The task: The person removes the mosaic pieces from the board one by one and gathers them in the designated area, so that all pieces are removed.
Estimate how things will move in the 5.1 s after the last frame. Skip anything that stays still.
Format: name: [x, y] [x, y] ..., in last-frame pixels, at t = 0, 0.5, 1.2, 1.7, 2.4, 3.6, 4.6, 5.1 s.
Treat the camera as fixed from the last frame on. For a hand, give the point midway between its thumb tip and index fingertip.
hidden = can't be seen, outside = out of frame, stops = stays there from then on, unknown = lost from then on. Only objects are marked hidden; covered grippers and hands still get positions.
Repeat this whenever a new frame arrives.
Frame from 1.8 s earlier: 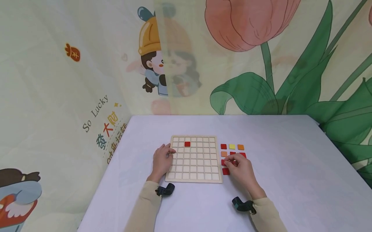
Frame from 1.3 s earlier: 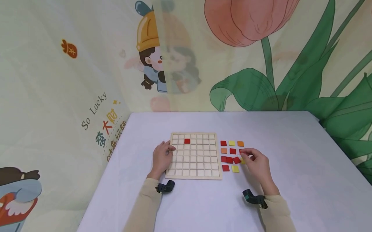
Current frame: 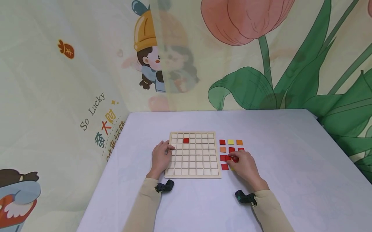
red square mosaic tile: [228, 158] [232, 157] [243, 162] [246, 167] [245, 167] hidden [244, 168] [244, 168]
right hand: [228, 159] [231, 158] [242, 163] [245, 168] [244, 168] [234, 160] [202, 144] [190, 141]

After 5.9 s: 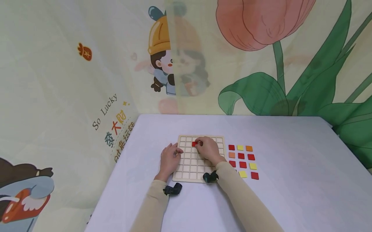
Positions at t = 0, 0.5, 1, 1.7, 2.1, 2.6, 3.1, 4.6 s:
red square mosaic tile: [195, 144] [195, 144] [195, 143] [206, 143] [217, 145] [234, 150] [246, 152] [262, 156]
right hand: [195, 144] [194, 144] [193, 144] [205, 142] [215, 144] [233, 150] [246, 151] [261, 156]

